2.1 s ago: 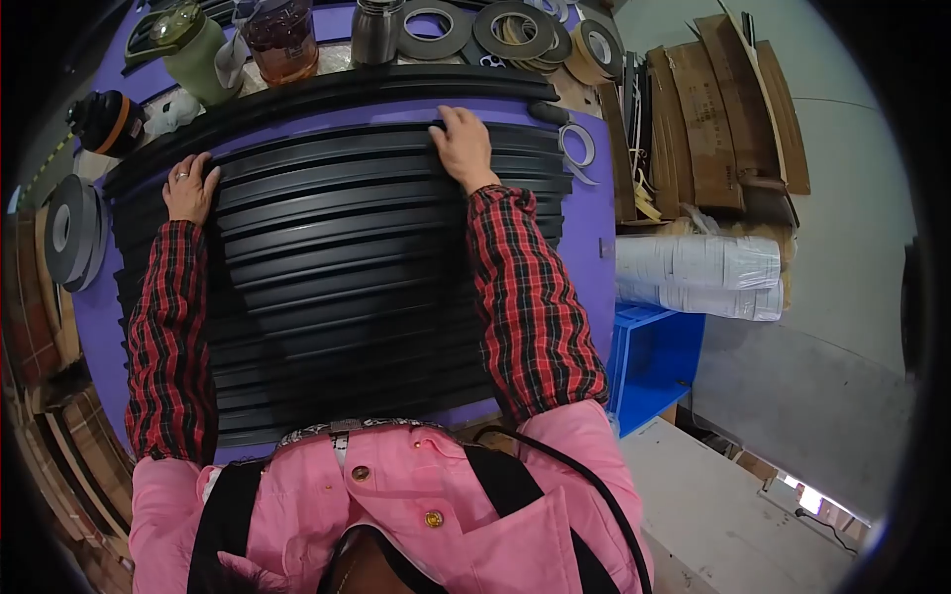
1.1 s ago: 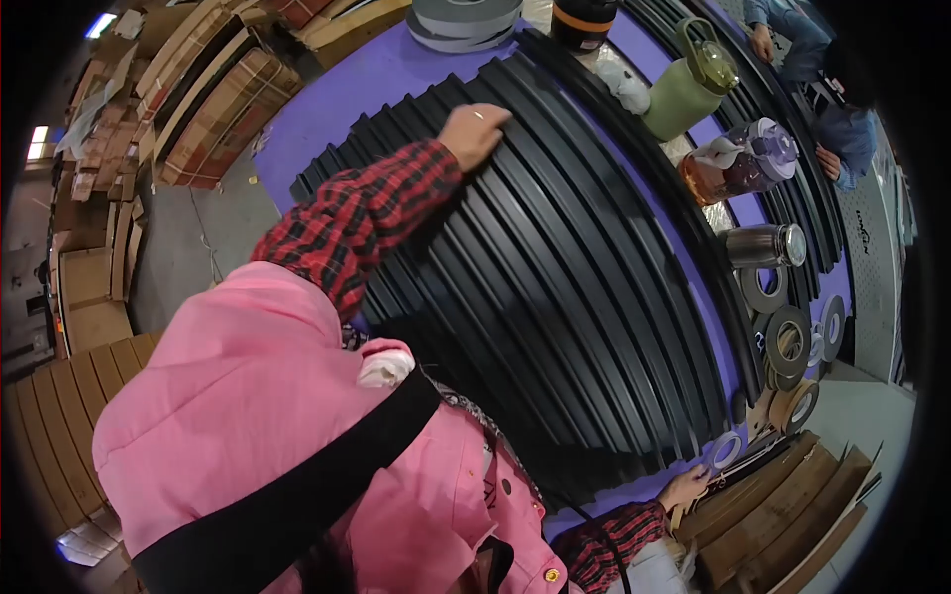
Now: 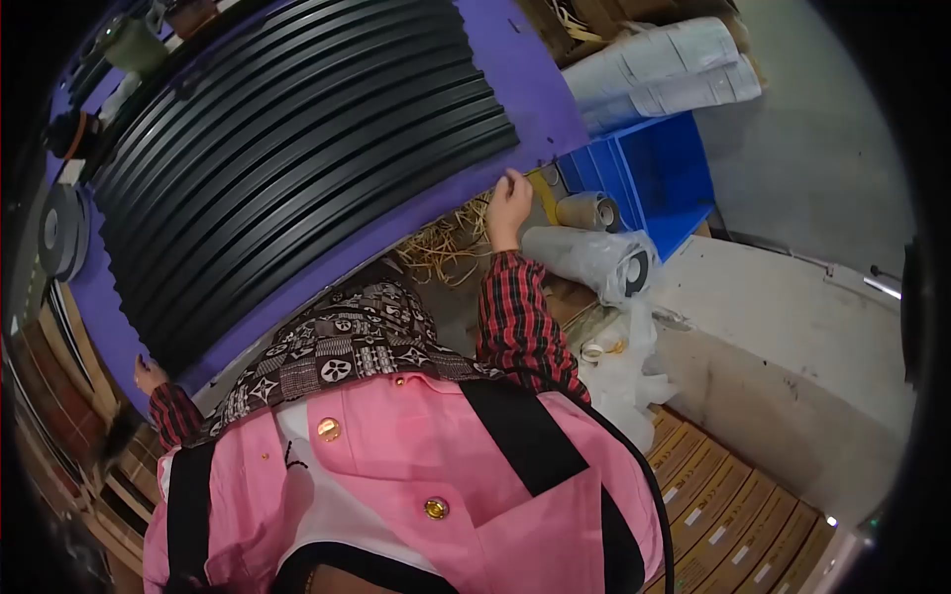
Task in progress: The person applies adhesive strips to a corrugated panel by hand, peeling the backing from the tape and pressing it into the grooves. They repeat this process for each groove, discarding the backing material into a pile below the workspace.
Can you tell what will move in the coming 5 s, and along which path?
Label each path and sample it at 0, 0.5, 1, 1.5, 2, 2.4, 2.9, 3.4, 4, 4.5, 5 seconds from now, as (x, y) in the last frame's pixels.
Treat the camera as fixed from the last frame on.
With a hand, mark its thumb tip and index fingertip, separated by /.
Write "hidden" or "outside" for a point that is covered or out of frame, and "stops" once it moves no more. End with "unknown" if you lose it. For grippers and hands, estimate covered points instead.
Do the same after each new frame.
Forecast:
black adhesive tape strip with yellow backing: (508, 175) (545, 146) (546, 146) (566, 158) (519, 157) (444, 182) (507, 180) (454, 136) (226, 266) (231, 257) (328, 191)
left hand: (145, 361)/(135, 353) (238, 282)/(236, 266) (304, 280)/(304, 269) (343, 262)/(345, 251) (477, 181)/(477, 136) (424, 190)/(421, 185) (219, 327)/(211, 315) (209, 318)/(196, 318) (212, 279)/(211, 273) (217, 265)/(217, 268) (218, 271)/(218, 272)
right hand: (505, 179)/(513, 172) (550, 150)/(548, 154) (553, 143)/(546, 143) (565, 143)/(559, 143) (523, 147)/(510, 141) (450, 188)/(431, 182) (757, 102)/(756, 106) (276, 1)/(254, 0) (222, 261)/(231, 257) (233, 255)/(236, 250) (475, 127)/(466, 121)

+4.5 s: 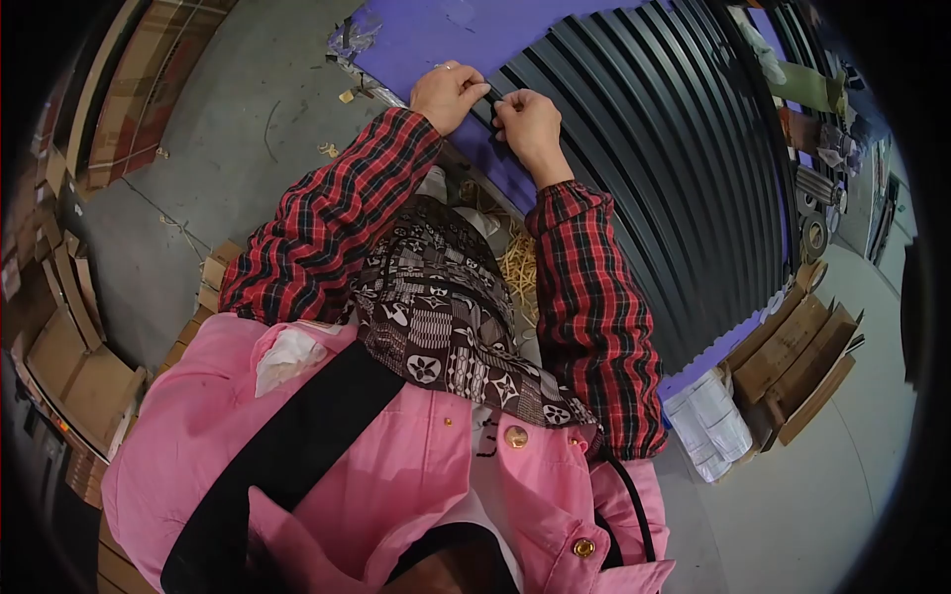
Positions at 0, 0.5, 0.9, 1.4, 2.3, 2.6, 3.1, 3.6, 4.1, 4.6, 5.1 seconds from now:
black adhesive tape strip with yellow backing: (495, 102) (569, 194) (561, 203) (543, 188) (544, 193) (543, 192) (618, 282) (632, 383) (602, 290) (649, 378) (660, 387)
left hand: (485, 87)/(476, 83) (465, 80)/(460, 78) (423, 60)/(419, 58) (409, 57)/(405, 55) (410, 61)/(407, 59) (408, 61)/(406, 58) (596, 239)/(599, 232) (626, 331)/(610, 321) (569, 312)/(562, 321) (631, 399)/(654, 363) (652, 417)/(660, 413)
right hand: (501, 107)/(502, 107) (633, 301)/(636, 293) (631, 300)/(633, 298) (618, 276)/(620, 278) (620, 282)/(620, 284) (618, 280)/(619, 284) (628, 311)/(624, 303) (625, 460)/(634, 450) (602, 298)/(620, 302) (678, 455)/(679, 449) (683, 438)/(700, 431)

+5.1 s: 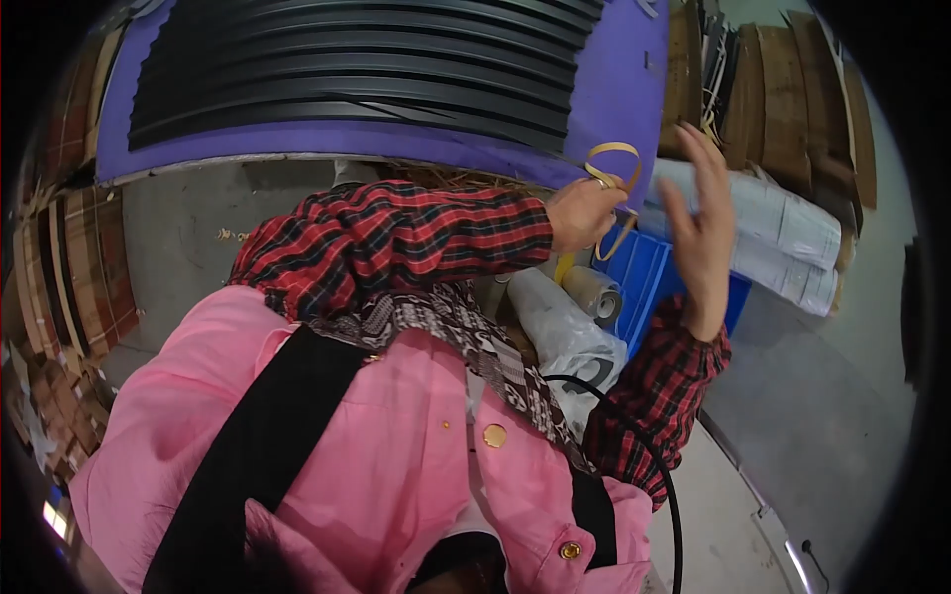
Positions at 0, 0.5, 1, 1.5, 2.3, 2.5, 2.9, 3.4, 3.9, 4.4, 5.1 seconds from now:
black adhesive tape strip with yellow backing: (572, 163) (469, 119) (439, 107) (439, 108) (436, 107) (457, 113) (562, 133) (561, 131) (542, 185) (345, 249) (402, 139)
left hand: (610, 222)/(621, 207) (371, 115)/(374, 106) (310, 98)/(306, 92) (303, 99)/(300, 94) (303, 95)/(301, 91) (395, 79)/(392, 73) (555, 131)/(554, 125) (556, 129)/(553, 122) (517, 199)/(528, 190) (316, 243)/(320, 195) (271, 136)/(281, 118)
right hand: (659, 193)/(678, 151) (565, 147)/(566, 143) (566, 134)/(571, 137) (572, 135)/(576, 137) (562, 131)/(568, 134) (563, 133)/(567, 134) (564, 134)/(565, 131) (565, 132)/(568, 130) (581, 153)/(587, 146) (446, 197)/(432, 187) (648, 132)/(657, 125)

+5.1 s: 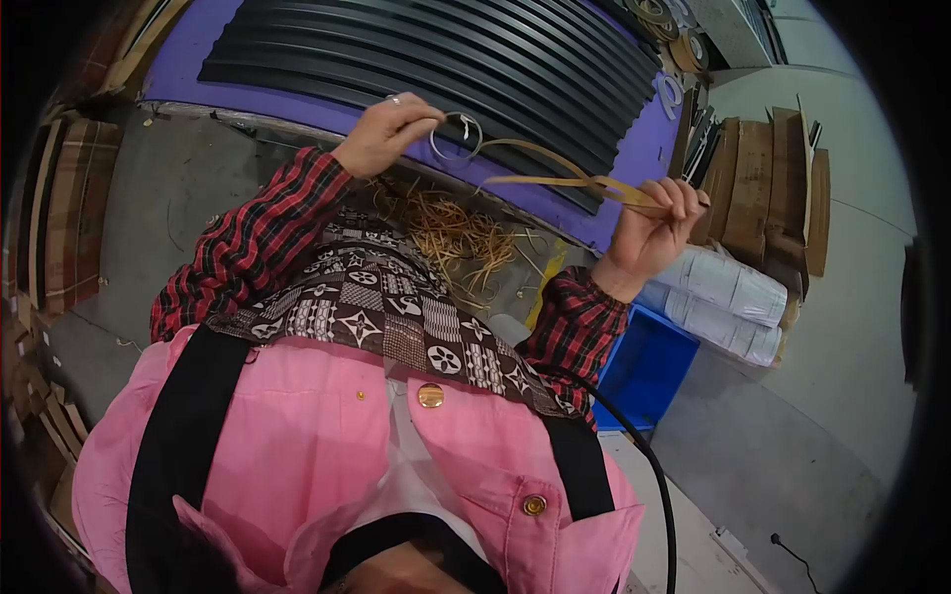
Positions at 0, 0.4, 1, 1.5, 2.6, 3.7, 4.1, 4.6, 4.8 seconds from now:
black adhesive tape strip with yellow backing: (580, 178) (576, 131) (579, 227) (267, 27) (270, 48) (293, 59) stops
thin white tape core ring: (456, 137) (429, 147) (575, 254) hidden (317, 109) (360, 93) (394, 123) stops
left hand: (438, 127)/(448, 116) (528, 119)/(530, 120) (313, 132)/(317, 133) (206, 54)/(206, 50) (221, 51)/(222, 54) stops
right hand: (706, 214)/(710, 212) (695, 183)/(696, 176) (806, 368)/(806, 368) (265, 19)/(267, 19) (332, 56)/(327, 49) (376, 58)/(374, 64) (398, 89)/(404, 95) stops

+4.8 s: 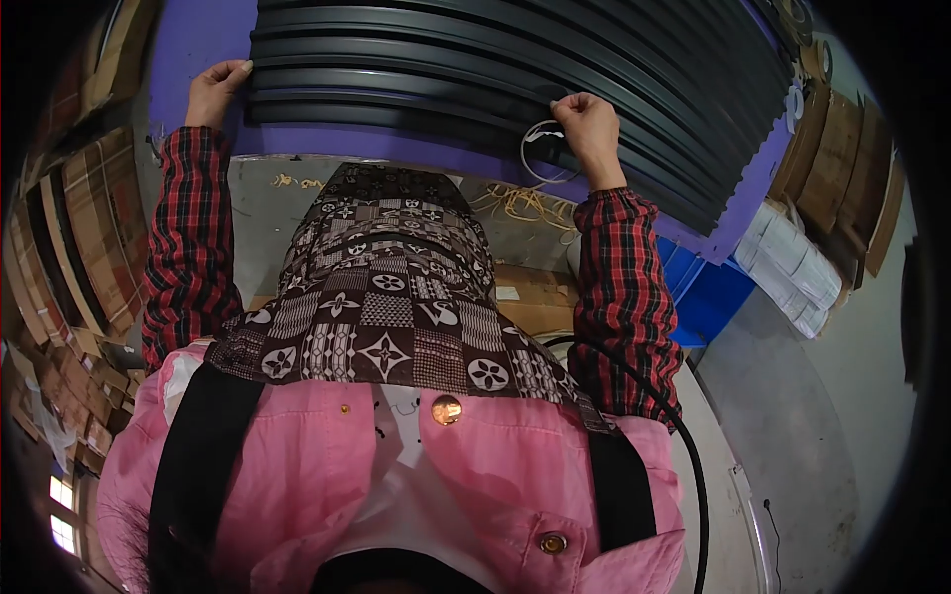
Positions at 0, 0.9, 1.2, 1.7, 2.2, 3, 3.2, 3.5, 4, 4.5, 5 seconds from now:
black adhesive tape strip with yellow backing: (404, 64) (638, 152) (647, 143) (727, 123) hidden hidden hidden hidden hidden hidden hidden
thin white tape core ring: (550, 153) (660, 258) (664, 296) hidden hidden hidden hidden hidden hidden hidden hidden
black tape roll with yellow backing: hidden hidden hidden hidden hidden (765, 150) (749, 188) (727, 213) (665, 257) (673, 414) (656, 396)
left hand: (253, 62)/(253, 60) (543, 99)/(535, 91) (563, 97)/(559, 86) (675, 75)/(671, 70) unknown
right hand: (555, 106)/(562, 109) (690, 223)/(702, 216) (686, 288)/(693, 286) (767, 178)/(770, 173) (759, 142)/(761, 139) (789, 179)/(793, 164) (791, 219)/(789, 205) (772, 260)/(773, 244) (721, 333)/(739, 306) (710, 419)/(710, 421) (693, 398)/(687, 398)

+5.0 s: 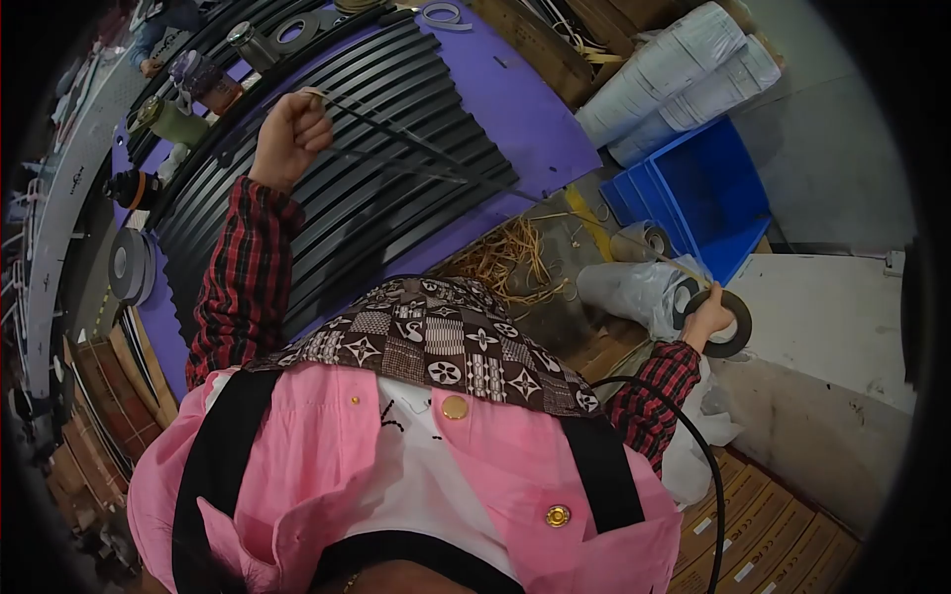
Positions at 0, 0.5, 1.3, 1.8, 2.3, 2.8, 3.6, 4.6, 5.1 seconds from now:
black tape roll with yellow backing: (716, 322) (616, 342) (579, 219) stops
left hand: (309, 99)/(316, 103) (300, 78)/(313, 84) (428, 161)/(430, 173) (478, 255)/(495, 206) (440, 212)/(447, 229) (361, 209)/(374, 207) (347, 236)/(358, 240) (356, 259)/(364, 268) (243, 274)/(246, 272)
right hand: (716, 284)/(712, 292) (626, 326)/(621, 334) (466, 207)/(462, 201) (606, 242)/(603, 246) (497, 233)/(507, 208) (387, 195)/(384, 197) (365, 234)/(371, 230) (370, 267)/(363, 256) (648, 109)/(639, 115)

